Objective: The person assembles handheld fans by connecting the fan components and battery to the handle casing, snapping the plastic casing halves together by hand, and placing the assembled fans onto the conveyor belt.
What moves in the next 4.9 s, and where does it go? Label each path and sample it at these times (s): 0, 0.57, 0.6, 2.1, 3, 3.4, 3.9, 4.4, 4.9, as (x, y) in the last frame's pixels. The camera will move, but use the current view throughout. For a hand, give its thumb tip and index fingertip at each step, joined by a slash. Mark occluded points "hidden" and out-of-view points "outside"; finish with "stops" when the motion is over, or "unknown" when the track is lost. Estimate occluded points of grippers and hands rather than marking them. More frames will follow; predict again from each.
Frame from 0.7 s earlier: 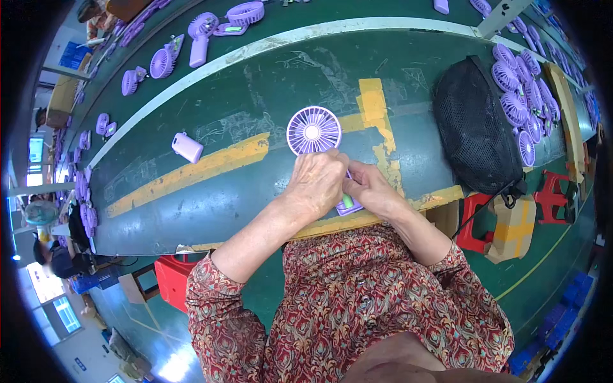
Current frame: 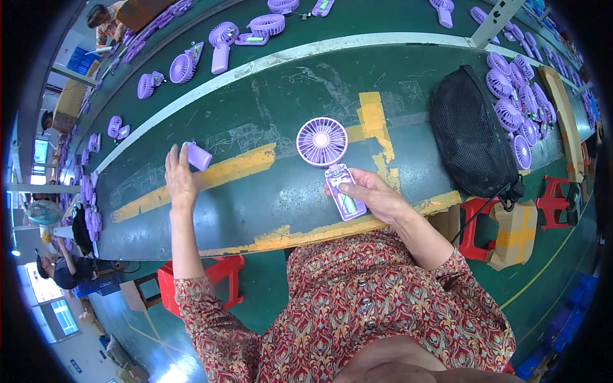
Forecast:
purple handheld fan: (330, 163) (341, 155) (341, 155) (334, 157) (329, 162) (342, 157) (361, 157) (344, 101) (315, 73)
purple handle cover: (198, 156) (263, 173) (270, 173) (324, 191) (332, 191) (340, 189) (349, 192) (342, 132) (330, 99)
purple fan with open handle: (264, 27) (264, 27) (264, 27) (264, 27) (264, 27) (264, 27) (264, 27) (264, 27) outside
left hand: (185, 171)/(183, 143) (245, 184)/(244, 160) (254, 186)/(255, 161) (328, 217)/(305, 186) (339, 219)/(320, 187) (346, 210)/(323, 192) (354, 208)/(341, 191) (345, 138)/(351, 138) (333, 98)/(339, 100)
right hand: (340, 187)/(329, 182) (350, 169)/(336, 170) (350, 168)/(335, 169) (348, 181)/(333, 165) (336, 185)/(328, 169) (346, 178)/(336, 167) (355, 179)/(345, 160) (372, 124)/(373, 106) (365, 23)/(369, 9)

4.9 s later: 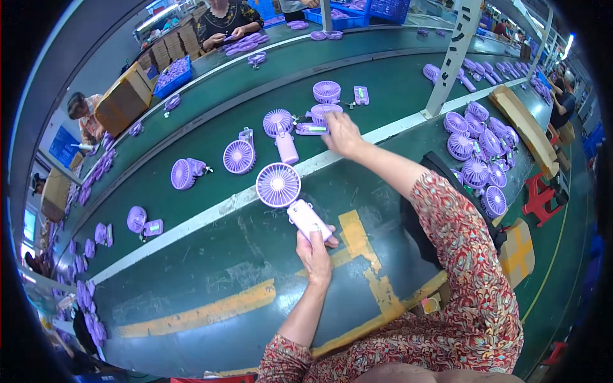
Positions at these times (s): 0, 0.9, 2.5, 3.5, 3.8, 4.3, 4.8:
purple handheld fan: (291, 201) (293, 209) (297, 195) (205, 159) (224, 154) stops
purple handle cover: (309, 221) (300, 241) (319, 206) (253, 172) (235, 162) stops
round purple fan head: (183, 173) (183, 173) (183, 173) (183, 173) (220, 151) (276, 208) (287, 244)
purple handle casing with battery: hidden hidden hidden hidden hidden (298, 152) (378, 220)
left hand: (313, 227)/(319, 225) (315, 232)/(316, 226) (315, 221)/(321, 219) (346, 229)/(345, 216) (338, 225)/(335, 217) (321, 222)/(293, 208) (314, 220)/(295, 213)
right hand: (326, 134)/(327, 118) (316, 104)/(333, 101) (321, 206)/(326, 201) (204, 175)/(208, 155) (239, 157)/(245, 124) (303, 207)/(320, 166) (341, 208)/(336, 184)

